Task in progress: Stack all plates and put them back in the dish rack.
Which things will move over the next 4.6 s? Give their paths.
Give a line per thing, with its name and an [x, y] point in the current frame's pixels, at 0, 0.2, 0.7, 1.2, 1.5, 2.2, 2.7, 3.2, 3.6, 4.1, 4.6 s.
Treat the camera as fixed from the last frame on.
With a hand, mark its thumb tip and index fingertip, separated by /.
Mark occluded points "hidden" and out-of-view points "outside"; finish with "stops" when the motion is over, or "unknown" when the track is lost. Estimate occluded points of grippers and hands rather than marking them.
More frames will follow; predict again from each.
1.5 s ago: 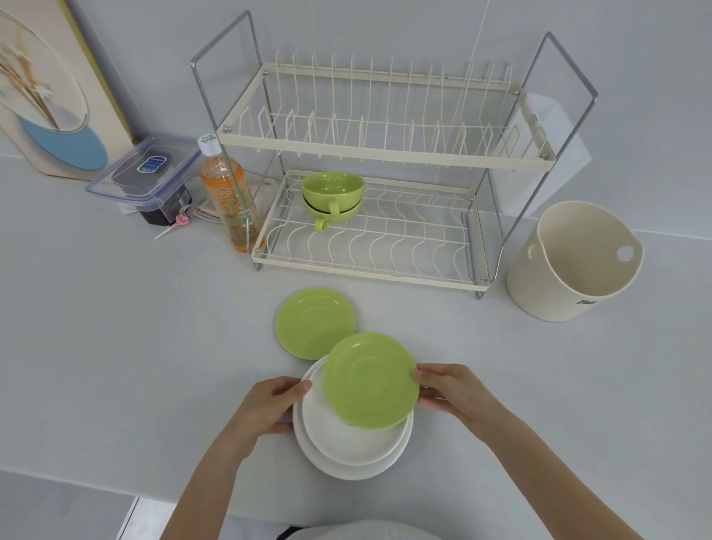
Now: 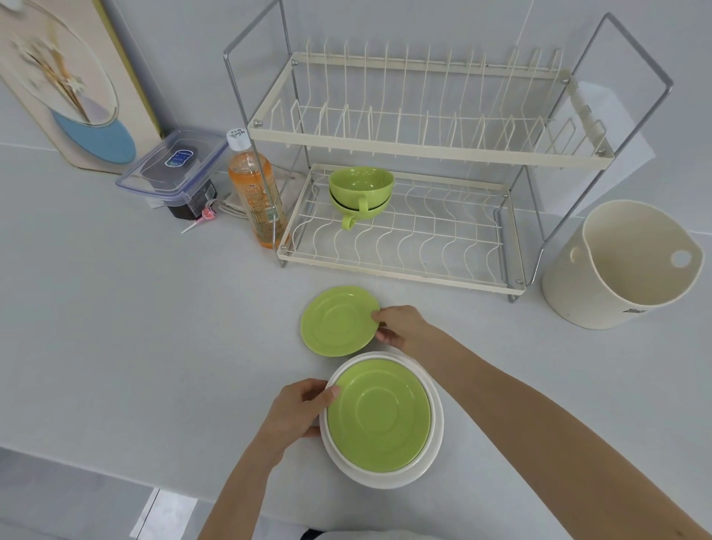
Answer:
green saucer: [340, 321] [349, 316] [390, 403] [379, 411] [380, 414] [404, 376] [496, 189] outside [511, 64] [504, 93] [508, 95]
stack of white plates: [382, 421] [382, 421] [382, 421] [382, 421] [380, 422] [404, 383] [487, 204] outside [506, 71] [498, 102] [503, 100]
left hand: [335, 383]/[339, 384] [335, 383]/[338, 383] [334, 381]/[339, 384] [335, 379]/[340, 383] [338, 390]/[341, 384] [355, 358]/[357, 353] [411, 162]/[409, 165] outside [464, 53]/[455, 49] [464, 77]/[451, 77] [523, 36]/outside
right hand: [370, 316]/[373, 316] [385, 316]/[382, 314] [427, 380]/[420, 382] [415, 384]/[414, 360] [423, 393]/[429, 376] [449, 361]/[444, 358] [572, 158]/[545, 175] outside [571, 62]/[562, 68] [557, 94]/[550, 95] [571, 55]/outside

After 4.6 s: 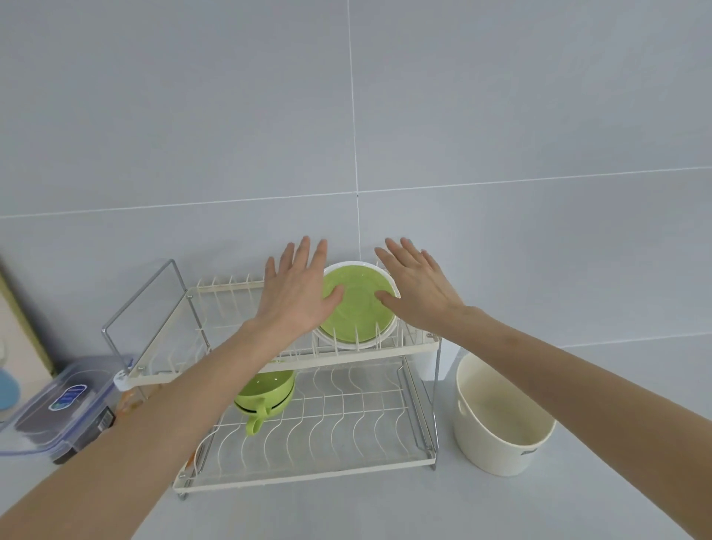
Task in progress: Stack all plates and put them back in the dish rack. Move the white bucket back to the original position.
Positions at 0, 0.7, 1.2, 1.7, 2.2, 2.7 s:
white bucket: [503, 414] [503, 414] [503, 414] [506, 402] [526, 467] [422, 520]
left hand: [341, 281]/[320, 233] [449, 364]/[423, 310] [495, 427]/[457, 394] [480, 420]/[474, 401] [490, 496]/[493, 470] outside/[391, 527]
right hand: [377, 286]/[377, 240] [522, 367]/[520, 317] [544, 401]/[548, 362] [545, 390]/[551, 405] [572, 452]/[599, 475] [468, 497]/[492, 525]

